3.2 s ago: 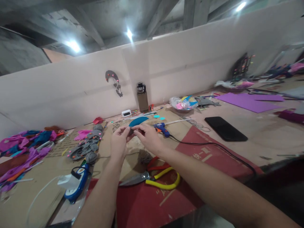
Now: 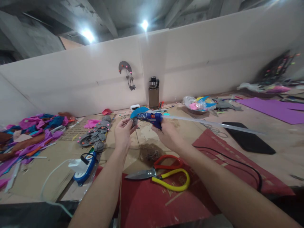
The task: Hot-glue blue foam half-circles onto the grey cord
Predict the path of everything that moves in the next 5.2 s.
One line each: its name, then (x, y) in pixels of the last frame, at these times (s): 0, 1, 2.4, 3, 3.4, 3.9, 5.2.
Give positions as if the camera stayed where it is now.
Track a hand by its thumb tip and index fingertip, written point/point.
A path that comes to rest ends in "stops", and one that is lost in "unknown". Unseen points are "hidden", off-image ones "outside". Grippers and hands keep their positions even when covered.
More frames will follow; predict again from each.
blue foam crescent partly wrapped in grey cord: (137, 113) (134, 112) (144, 115) (144, 115) (146, 116) stops
blue hot glue gun: (154, 118) (161, 122) (173, 134) stops
left hand: (133, 119)/(131, 120) (129, 119)/(127, 118) (138, 120)/(137, 120) (137, 120)/(135, 122) (138, 120)/(137, 121) (140, 120)/(139, 121) (143, 121)/(143, 122)
right hand: (154, 126)/(153, 122) (159, 129)/(162, 130) (144, 126)/(139, 123) (148, 123)/(146, 124) (151, 119)/(150, 122) (151, 119)/(151, 123) (149, 121)/(150, 124)

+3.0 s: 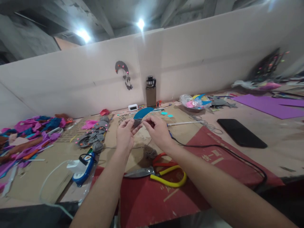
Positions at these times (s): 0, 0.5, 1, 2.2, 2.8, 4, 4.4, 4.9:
blue foam crescent partly wrapped in grey cord: (141, 115) (143, 115) (145, 114) (144, 114) (139, 119) (138, 117) (133, 116) (122, 115)
bundle of grey cord: (150, 153) (150, 153) (150, 153) (150, 153) (150, 153) (150, 153) (154, 148) (159, 136)
left hand: (134, 119)/(133, 121) (136, 120)/(134, 121) (138, 120)/(137, 121) (140, 120)/(140, 122) (145, 125)/(144, 125) (141, 121)/(138, 124) (136, 121)/(133, 123) (124, 119)/(123, 120)
right hand: (145, 122)/(144, 123) (148, 118)/(148, 122) (148, 118)/(149, 122) (146, 120)/(148, 124) (146, 123)/(142, 124) (148, 122)/(149, 124) (149, 123)/(150, 125) (148, 123)/(149, 126)

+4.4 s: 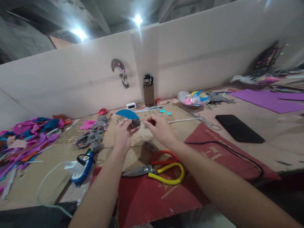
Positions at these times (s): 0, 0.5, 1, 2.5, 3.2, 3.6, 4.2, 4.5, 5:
blue foam crescent partly wrapped in grey cord: (130, 115) (119, 115) (101, 115) (137, 115) (128, 116) (129, 115) (136, 120) (144, 124) (140, 119)
bundle of grey cord: (151, 146) (156, 134) (160, 124) (149, 157) stops
left hand: (132, 120)/(130, 122) (121, 119)/(120, 120) (105, 118)/(103, 119) (138, 121)/(138, 121) (129, 120)/(128, 120) (130, 120)/(131, 119) (138, 125)/(142, 120) (145, 129)/(147, 125) (141, 127)/(143, 122)
right hand: (145, 121)/(147, 124) (144, 122)/(146, 125) (161, 116)/(154, 111) (146, 121)/(149, 123) (153, 117)/(156, 120) (150, 120)/(152, 122) (146, 121)/(144, 119) (147, 123)/(145, 124) (154, 113)/(156, 117)

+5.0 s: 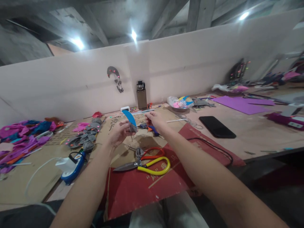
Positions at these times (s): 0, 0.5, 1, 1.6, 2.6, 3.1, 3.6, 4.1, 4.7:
blue foam crescent partly wrapped in grey cord: (131, 118) (126, 115) (121, 114) (117, 114) (117, 113) stops
blue hot glue gun: (151, 127) (151, 127) (147, 127) (140, 109) (137, 115) (137, 115) (138, 114) stops
left hand: (131, 124)/(134, 121) (126, 120)/(126, 121) (125, 119)/(122, 121) (122, 119)/(121, 120) (122, 118)/(121, 119) (122, 118)/(121, 120) (122, 118)/(121, 119) (121, 118)/(120, 119) (120, 118)/(119, 118)
right hand: (144, 114)/(146, 117) (144, 118)/(145, 118) (148, 132)/(153, 130) (144, 119)/(141, 112) (139, 124)/(137, 119) (138, 124)/(137, 119) (138, 123)/(138, 119) stops

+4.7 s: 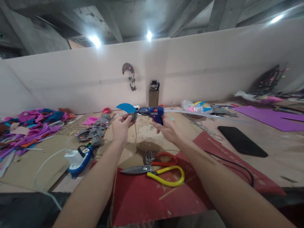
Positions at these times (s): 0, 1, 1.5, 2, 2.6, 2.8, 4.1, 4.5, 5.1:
blue foam crescent partly wrapped in grey cord: (128, 109) (141, 114) (140, 114) (140, 113) (141, 114) (141, 114) (142, 113) (144, 115) (142, 113)
blue hot glue gun: (156, 113) (169, 128) stops
left hand: (133, 115)/(131, 115) (139, 119)/(139, 117) (144, 120)/(141, 120) (143, 119)/(139, 119) (143, 120)/(140, 120) (143, 119)/(140, 120) (142, 118)/(142, 117) (144, 120)/(144, 122) (146, 120)/(144, 119)
right hand: (153, 122)/(154, 120) (144, 121)/(150, 119) (148, 120)/(149, 121) stops

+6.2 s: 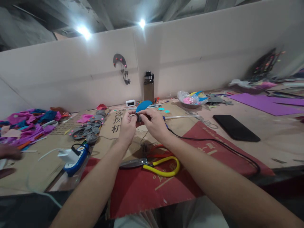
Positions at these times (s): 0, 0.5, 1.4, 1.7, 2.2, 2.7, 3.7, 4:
blue foam crescent partly wrapped in grey cord: (143, 106) (141, 106) (140, 108) (129, 105) (128, 106) (131, 105) stops
blue hot glue gun: (164, 119) (164, 119) (164, 119) (164, 119) (158, 121) (161, 111) (145, 109) (145, 110)
left hand: (139, 114)/(138, 112) (136, 113)/(134, 112) (135, 114)/(132, 114) (126, 111)/(125, 112) (125, 111)/(124, 111) (127, 111)/(125, 111) stops
right hand: (142, 115)/(138, 114) (141, 118)/(133, 114) (141, 120)/(134, 117) (137, 127)/(135, 129) (157, 122)/(163, 125) (161, 120)/(162, 119) (144, 120)/(143, 111) (144, 119)/(143, 112)

